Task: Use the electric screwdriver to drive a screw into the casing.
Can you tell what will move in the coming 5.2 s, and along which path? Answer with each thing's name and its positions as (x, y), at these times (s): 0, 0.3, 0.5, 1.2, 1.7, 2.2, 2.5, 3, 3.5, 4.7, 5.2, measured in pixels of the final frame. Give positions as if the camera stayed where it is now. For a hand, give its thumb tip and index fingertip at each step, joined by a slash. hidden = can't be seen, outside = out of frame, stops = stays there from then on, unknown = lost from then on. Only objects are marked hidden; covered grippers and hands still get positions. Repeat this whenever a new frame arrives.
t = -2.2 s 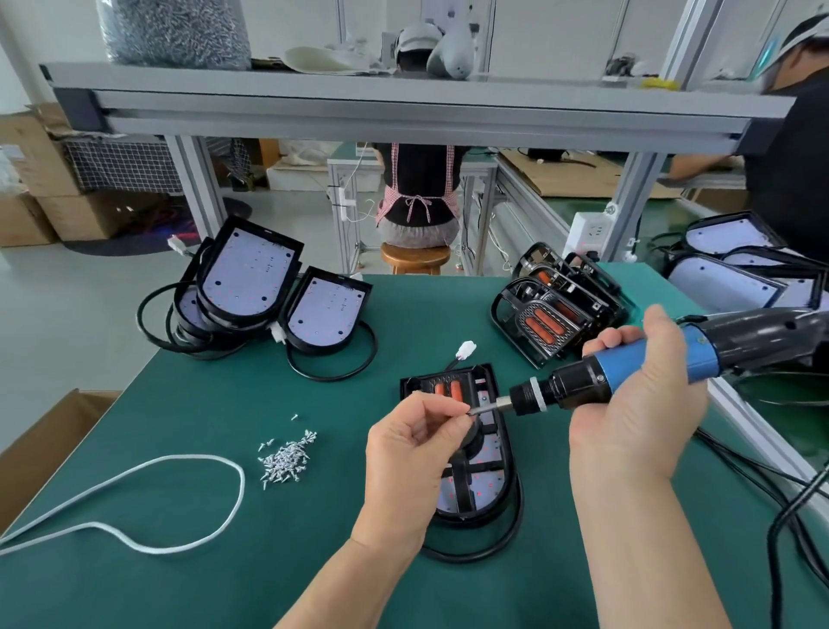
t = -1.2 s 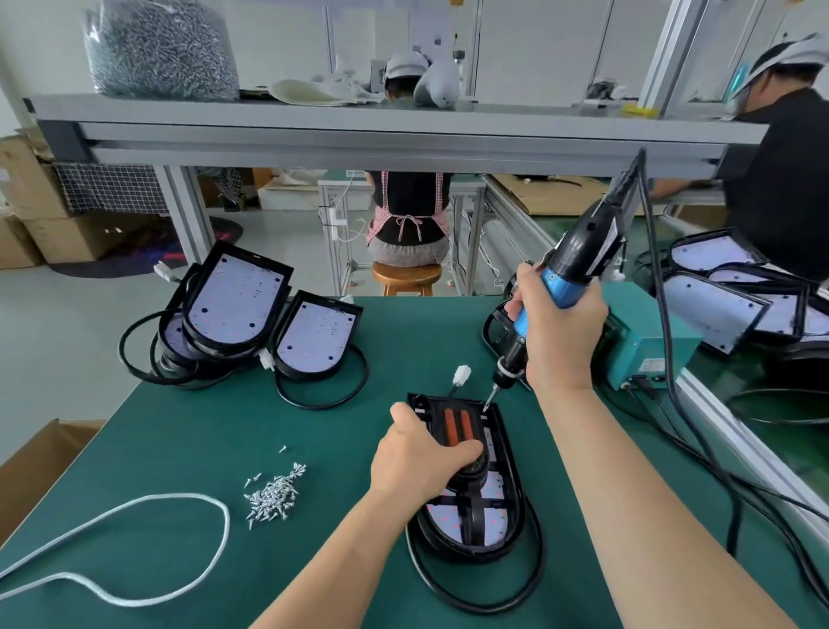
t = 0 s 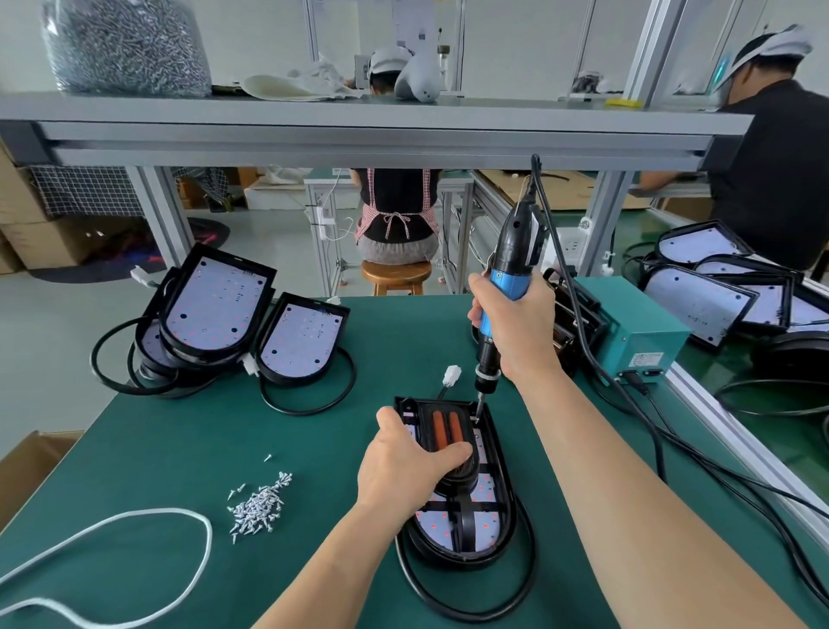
blue and black electric screwdriver: (508, 288) (509, 291) (507, 295) (501, 304) (604, 380) (619, 418) (619, 418) (609, 413) (604, 412) (600, 403) (598, 358)
left hand: (466, 438)/(408, 433) (467, 439)/(408, 433) (466, 439)/(407, 434) (467, 438)/(408, 431) (467, 440)/(411, 429) (467, 440)/(410, 429) (468, 439)/(411, 429) (467, 438)/(409, 429) (466, 438)/(409, 428) (305, 432)/(310, 432) (442, 471)/(448, 455)
right hand: (473, 278)/(486, 283) (475, 280)/(487, 284) (472, 286)/(482, 288) (462, 298)/(469, 295) (592, 336)/(592, 339) (640, 369)/(613, 371) (642, 374)/(611, 371) (631, 373)/(601, 368) (625, 373)/(594, 367) (616, 351)/(596, 356) (601, 301)/(597, 315)

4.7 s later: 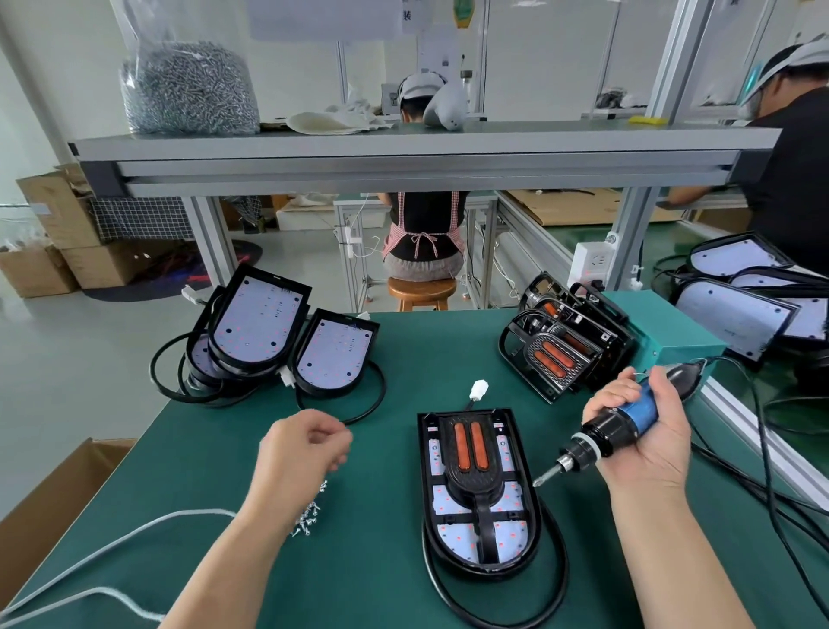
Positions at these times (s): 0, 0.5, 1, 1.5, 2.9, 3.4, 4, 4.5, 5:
blue and black electric screwdriver: (632, 416) (627, 370) (628, 377) (638, 391) (591, 369) (574, 370) (567, 372) (639, 386) (632, 455)
small silver screw: hidden (476, 461) (484, 468) (482, 466) (527, 506) hidden hidden hidden hidden
left hand: (341, 440)/(345, 440) (473, 480)/(479, 463) (481, 481)/(485, 466) (477, 473)/(488, 440) (493, 456)/(436, 448) (491, 452)/(440, 449) (492, 454)/(447, 451) (491, 452)/(442, 452) (332, 436)/(335, 443)
right hand: (647, 364)/(626, 370) (629, 313)/(625, 328) (623, 321)/(623, 335) (632, 337)/(636, 356) (546, 345)/(565, 359) (526, 354)/(543, 360) (518, 364)/(532, 373) (610, 340)/(619, 349) (641, 404)/(629, 418)

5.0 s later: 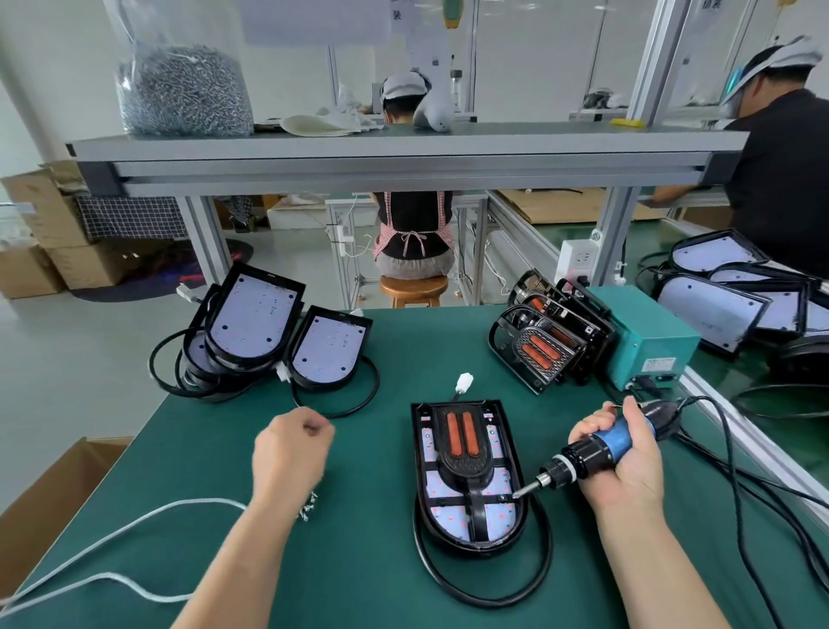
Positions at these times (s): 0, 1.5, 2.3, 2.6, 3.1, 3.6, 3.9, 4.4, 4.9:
blue and black electric screwdriver: (611, 440) (601, 426) (599, 412) (597, 411) (588, 409) (574, 374) (524, 352) (509, 354) (488, 357)
left hand: (327, 427)/(331, 433) (441, 491)/(437, 480) (451, 489)/(444, 478) (449, 489)/(442, 478) (445, 485)/(448, 477) (407, 431)/(394, 442) (461, 430)/(414, 452) (455, 431)/(412, 453) (450, 438)/(423, 452)
right hand: (619, 392)/(608, 405) (619, 373)/(603, 390) (606, 355)/(598, 372) (603, 354)/(598, 372) (590, 354)/(590, 370) (564, 322)/(573, 338) (487, 326)/(500, 342) (469, 331)/(481, 343) (443, 344)/(460, 354)

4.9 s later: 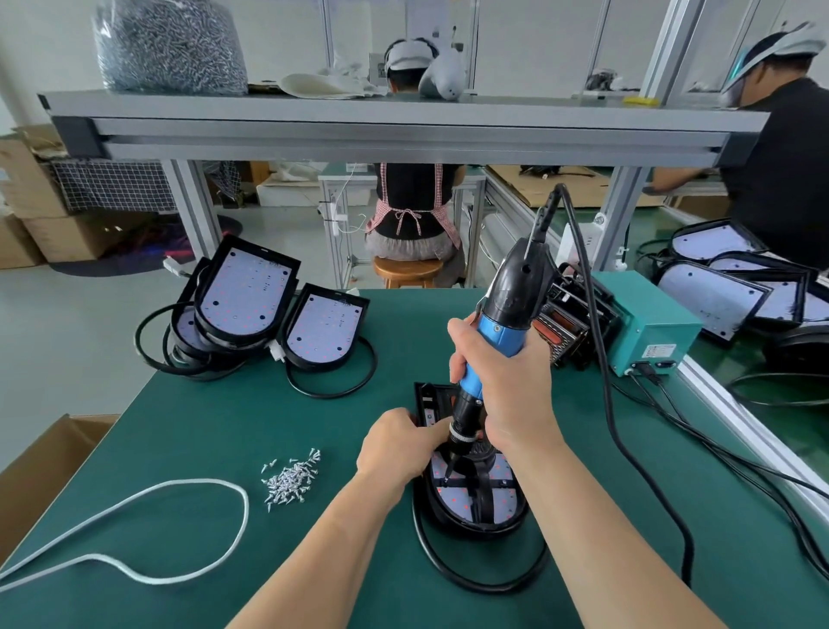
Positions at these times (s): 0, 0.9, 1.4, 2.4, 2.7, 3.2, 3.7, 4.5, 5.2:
blue and black electric screwdriver: (497, 340) (550, 320) (593, 420) (591, 423) (593, 424) (585, 420) (538, 372) (529, 380) (565, 374)
small silver screw: hidden hidden hidden hidden hidden (410, 431) (409, 433) (410, 438) (428, 417)
left hand: (452, 421)/(422, 435) (461, 416)/(416, 437) (462, 422)/(421, 452) (299, 444)/(296, 446) (299, 419)/(300, 426) (406, 443)/(409, 431) (404, 444)/(405, 438) (409, 449)/(408, 439) (436, 451)/(418, 424)
right hand: (450, 324)/(468, 336) (503, 287)/(519, 291) (616, 378)/(584, 384) (611, 379)/(585, 387) (610, 380)/(585, 387) (599, 371)/(589, 388) (535, 326)/(539, 342) (529, 335)/(537, 347) (566, 326)/(570, 339)

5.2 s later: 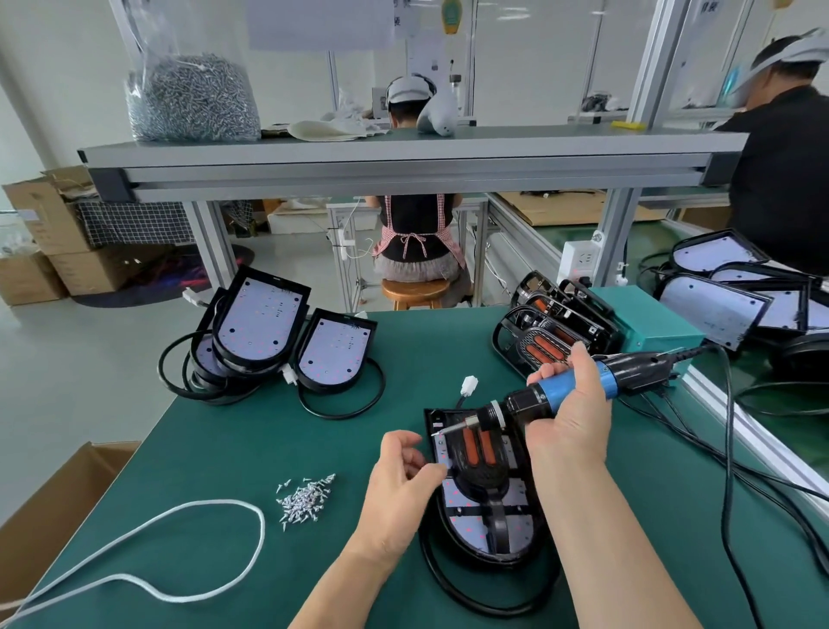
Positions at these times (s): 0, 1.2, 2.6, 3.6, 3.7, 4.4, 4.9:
blue and black electric screwdriver: (566, 388) (502, 305) (463, 316) (606, 336) (620, 355) (642, 424) (663, 441)
left hand: (443, 466)/(426, 441) (482, 440)/(437, 457) (479, 440)/(434, 458) (481, 442)/(441, 453) (481, 441)/(442, 454) (484, 439)/(434, 446) (490, 441)/(453, 443)
right hand: (564, 341)/(570, 354) (475, 284)/(490, 295) (425, 314)/(439, 315) (572, 295)/(581, 307) (593, 316)/(600, 333) (611, 412)/(657, 417) (634, 430)/(645, 403)

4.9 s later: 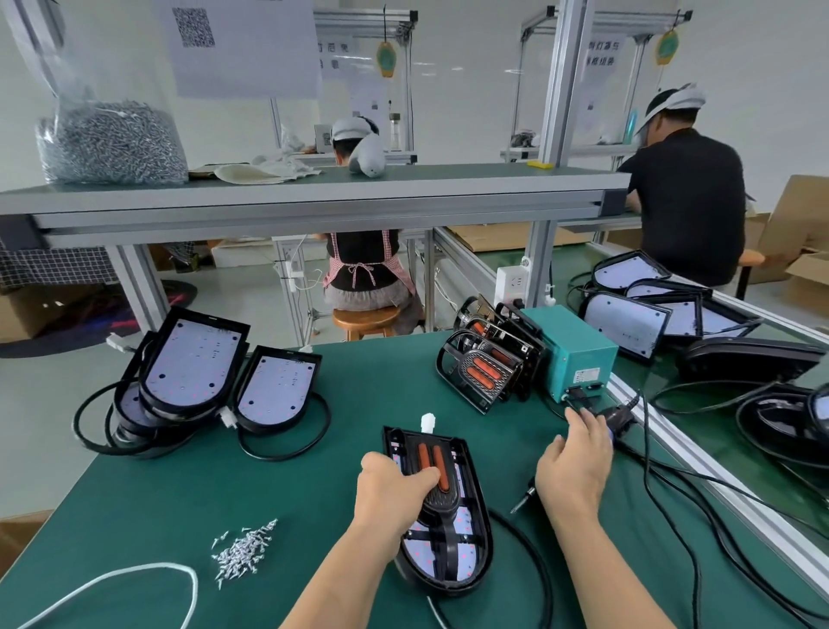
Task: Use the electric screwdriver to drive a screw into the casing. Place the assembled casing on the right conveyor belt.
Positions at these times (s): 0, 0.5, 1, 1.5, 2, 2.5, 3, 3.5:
black lamp casing with orange strips and cable: (438, 507) (430, 509) (397, 484) (399, 436) (568, 358) (783, 363) outside outside
left hand: (433, 465)/(397, 471) (441, 470)/(408, 470) (402, 465)/(381, 436) (377, 402)/(357, 403) (388, 467)/(395, 480) (398, 478)/(399, 482) (409, 479)/(406, 483) (408, 480)/(403, 485)
right hand: (565, 440)/(574, 413) (509, 459)/(495, 436) (436, 429)/(403, 413) (419, 452)/(420, 437) (562, 391)/(562, 387) (767, 395)/(777, 403) outside outside

